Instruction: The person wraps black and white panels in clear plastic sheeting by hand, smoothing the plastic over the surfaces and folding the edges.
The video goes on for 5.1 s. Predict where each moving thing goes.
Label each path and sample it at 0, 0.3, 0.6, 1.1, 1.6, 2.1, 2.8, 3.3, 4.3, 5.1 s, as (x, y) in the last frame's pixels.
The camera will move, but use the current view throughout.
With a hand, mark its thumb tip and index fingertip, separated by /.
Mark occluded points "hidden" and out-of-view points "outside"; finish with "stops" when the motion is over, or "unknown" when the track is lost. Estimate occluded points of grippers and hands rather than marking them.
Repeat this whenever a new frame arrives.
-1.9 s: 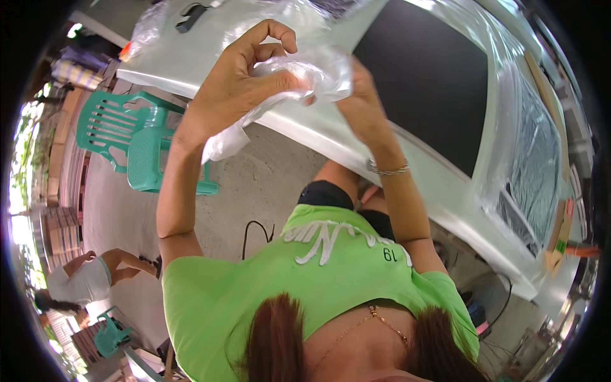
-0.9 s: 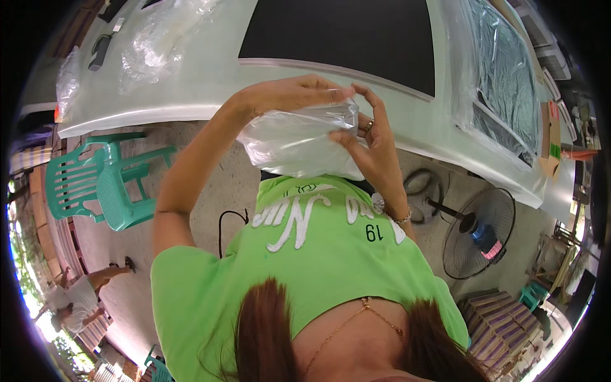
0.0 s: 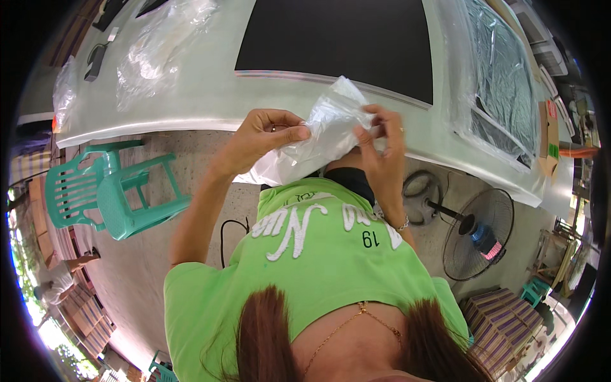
bunch of clear plastic bags: (315, 134) (322, 124) (322, 144) (413, 203) (399, 220) (353, 182) (366, 197) (426, 241) (386, 220) (408, 194)
clear plastic bag: hidden hidden hidden (308, 130) (294, 159) (330, 111) (369, 165) (404, 168) (369, 133) (372, 134)
left hand: (305, 133)/(307, 132) (327, 142)/(327, 140) (306, 125)/(318, 130) (222, 93)/(233, 90) (277, 84)/(289, 88) (376, 141)/(374, 137) (360, 167)/(367, 150) (337, 101)/(343, 95) (191, 91)/(248, 68) (264, 150)/(285, 118)
right hand: (352, 133)/(365, 111) (320, 154)/(326, 127) (359, 148)/(359, 142) (453, 242)/(456, 239) (454, 205)/(453, 205) (373, 150)/(375, 133) (392, 164)/(381, 158) (487, 209)/(487, 206) (461, 196)/(434, 184) (492, 160)/(481, 154)

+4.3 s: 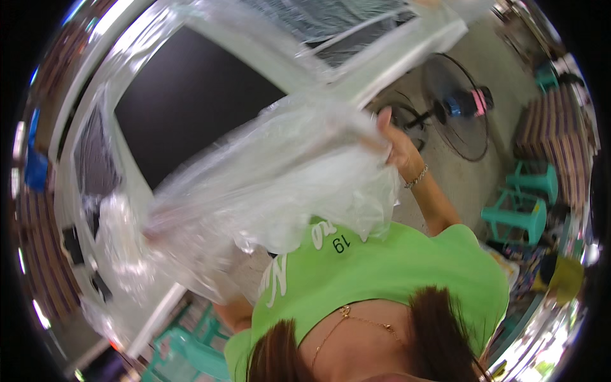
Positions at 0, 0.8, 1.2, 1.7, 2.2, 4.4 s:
bunch of clear plastic bags: (348, 205) (343, 171) (300, 227) (315, 201) (291, 200) hidden
clear plastic bag: (263, 177) (270, 170) (211, 204) (263, 178) (237, 171) outside
black and white panel: (191, 100) (191, 100) (191, 100) (191, 100) (191, 100) (118, 101)
left hand: (161, 259)/(173, 217) (232, 248)/(231, 212) (134, 269)/(128, 247) (205, 252)/(196, 234) (194, 233)/(160, 212) unknown
right hand: (380, 122)/(354, 140) (366, 67)/(348, 79) (326, 136)/(314, 152) (352, 114)/(350, 101) (322, 99)/(300, 74) unknown

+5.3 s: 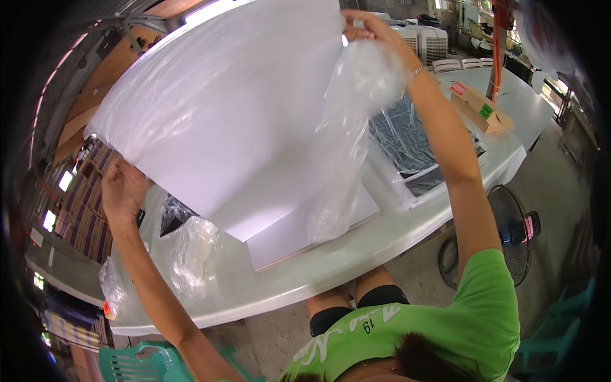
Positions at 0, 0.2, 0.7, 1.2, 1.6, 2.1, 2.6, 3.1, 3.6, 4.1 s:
bunch of clear plastic bags: (344, 138) (349, 143) (323, 204) (306, 236) (348, 272) (385, 296) (381, 299) (365, 303) (330, 312) (399, 282)
clear plastic bag: (200, 72) (226, 86) (241, 116) (251, 131) (284, 196) (314, 242) (314, 250) (317, 250) (328, 242) (328, 252)
black and white panel: (243, 119) (239, 111) (247, 120) (258, 134) (288, 202) (318, 252) (319, 262) (322, 262) (331, 251) (330, 258)
left hand: (120, 157)/(130, 145) (146, 176)/(150, 170) (207, 206)/(216, 196) (220, 212)/(220, 207) (222, 241)/(223, 235) (283, 305)/(270, 285) (274, 301)/(265, 294) (271, 303)/(269, 290) (305, 289)/(309, 276) (264, 292)/(268, 281)
right hand: (343, 12)/(347, 23) (343, 39)/(346, 49) (356, 119)/(351, 125) (352, 156)/(354, 159) (379, 174)/(380, 172) (399, 266)/(394, 241) (396, 262)/(401, 252) (382, 265)/(382, 255) (338, 267)/(328, 256) (414, 235)/(415, 229)

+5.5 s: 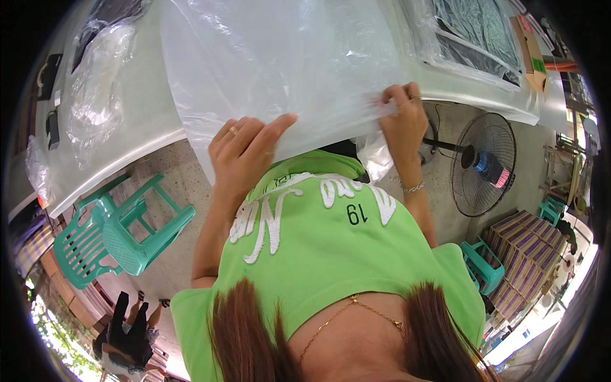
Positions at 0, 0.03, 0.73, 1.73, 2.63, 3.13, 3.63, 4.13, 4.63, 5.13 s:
bunch of clear plastic bags: (375, 158) (377, 157) (389, 182) (402, 174) (383, 174) (425, 151) (450, 109) (450, 106) (425, 88) (311, 63)
clear plastic bag: (286, 67) (287, 67) (284, 92) (289, 91) (278, 74) outside outside outside (478, 8) (478, 8)
black and white panel: (286, 67) (286, 67) (286, 67) (286, 67) (275, 72) outside outside outside (479, 11) (479, 11)
left hand: (267, 129)/(286, 116) (260, 133)/(277, 119) (192, 196)/(192, 193) (157, 195)/(165, 185) (214, 186)/(200, 177) (282, 57)/(250, 39) (442, 20)/outside (455, 37)/(438, 1) (490, 52)/(477, 1) (317, 19)/(319, 25)
right hand: (380, 101)/(391, 99) (389, 96)/(400, 98) (414, 153)/(418, 156) (426, 136)/(424, 134) (398, 133)/(398, 125) (487, 91)/(488, 86) (515, 58)/(514, 59) (532, 58)/(529, 60) unknown

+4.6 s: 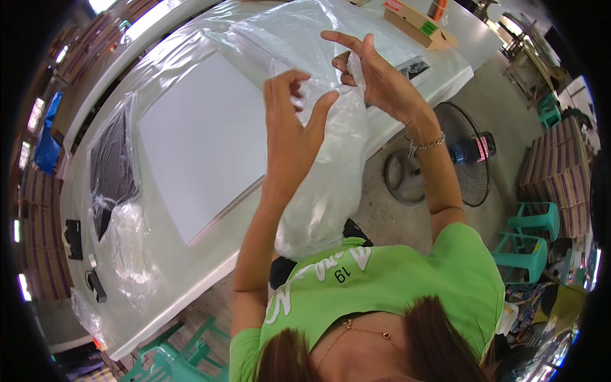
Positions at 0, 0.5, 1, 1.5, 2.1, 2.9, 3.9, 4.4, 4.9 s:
bunch of clear plastic bags: (329, 172) (254, 210) (254, 222) (257, 219) (258, 226) (449, 206) (359, 236) (346, 232) (280, 250)
clear plastic bag: hidden hidden hidden hidden hidden (242, 222) (301, 234) (286, 218) (297, 198)
left hand: (345, 106)/(310, 79) (241, 182)/(246, 182) (253, 165)/(268, 166) (263, 156)/(271, 160) (259, 168)/(268, 166) (150, 227)/(154, 217) (304, 198)/(297, 188) (288, 186)/(285, 182) (219, 182)/(200, 168)
right hand: (376, 35)/(325, 44) (296, 73)/(264, 72) (276, 120)/(246, 110) (287, 128)/(258, 125) (283, 171)/(262, 148) (512, 166)/(514, 175) (316, 204)/(310, 183) (331, 171)/(327, 168) (333, 146)/(332, 152)

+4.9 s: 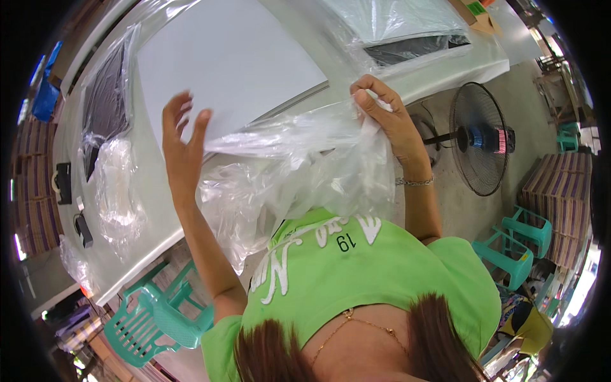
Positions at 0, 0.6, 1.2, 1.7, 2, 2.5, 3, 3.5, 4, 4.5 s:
bunch of clear plastic bags: (277, 201) (337, 205) (296, 213) (330, 195) (352, 183) (388, 163) (365, 189) (343, 211) (313, 191) (290, 192)
clear plastic bag: (305, 143) (294, 167) (295, 151) (281, 177) (261, 167) (302, 156) (255, 175) (271, 174) (264, 151) (259, 157)
left hand: (215, 115)/(195, 98) (221, 121)/(241, 123) (193, 170)/(209, 154) (182, 189)/(193, 172) (159, 217)/(168, 191) (188, 203)/(190, 186) (140, 199)/(141, 180) (154, 259)/(166, 218) (165, 206)/(159, 189) (188, 210)/(166, 181)
right hand: (359, 90)/(356, 97) (359, 126)/(333, 140) (362, 121)/(328, 132) (416, 99)/(362, 95) (364, 122)/(338, 126) (429, 86)/(378, 81) (384, 139)/(346, 148) (403, 124)/(363, 120) (371, 122)/(362, 108) (355, 98)/(345, 77)

